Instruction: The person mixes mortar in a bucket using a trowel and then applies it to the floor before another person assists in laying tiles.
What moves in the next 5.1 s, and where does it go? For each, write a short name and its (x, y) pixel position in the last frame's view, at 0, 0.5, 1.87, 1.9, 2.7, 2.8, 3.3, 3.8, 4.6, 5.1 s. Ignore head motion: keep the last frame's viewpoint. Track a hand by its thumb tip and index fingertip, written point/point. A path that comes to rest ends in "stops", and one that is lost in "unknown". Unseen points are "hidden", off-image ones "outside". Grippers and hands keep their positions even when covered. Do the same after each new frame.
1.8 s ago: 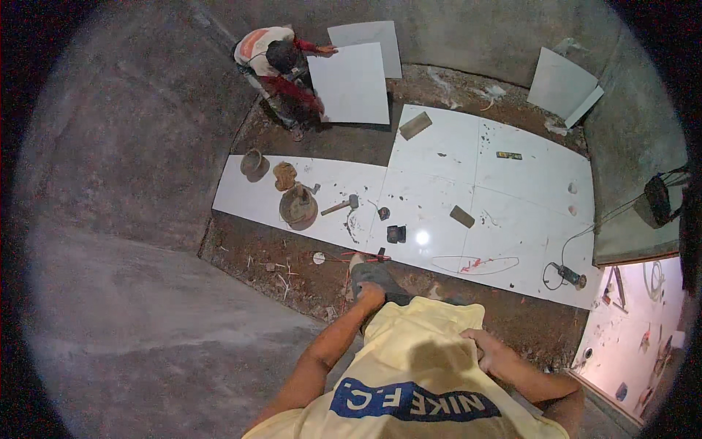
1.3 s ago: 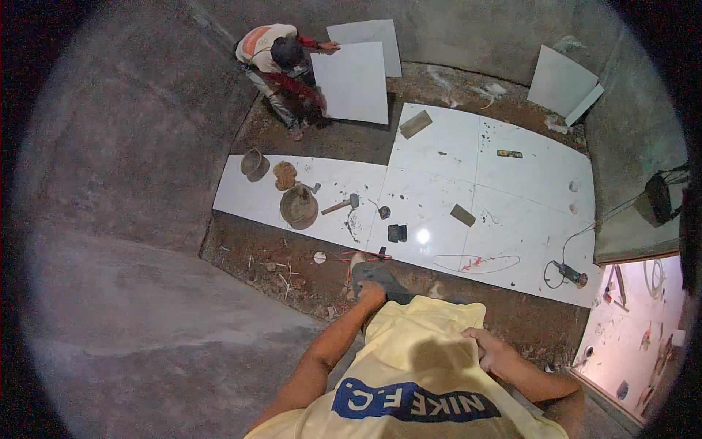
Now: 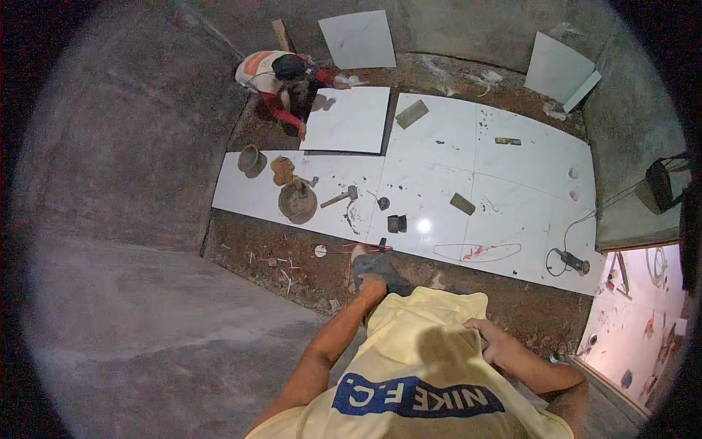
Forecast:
right hand: (464, 326)/(456, 331) (464, 325)/(458, 330) (465, 342)/(461, 331) (465, 338)/(462, 331) (467, 339)/(463, 332) (466, 341)/(463, 333) (466, 330)/(461, 333) stops

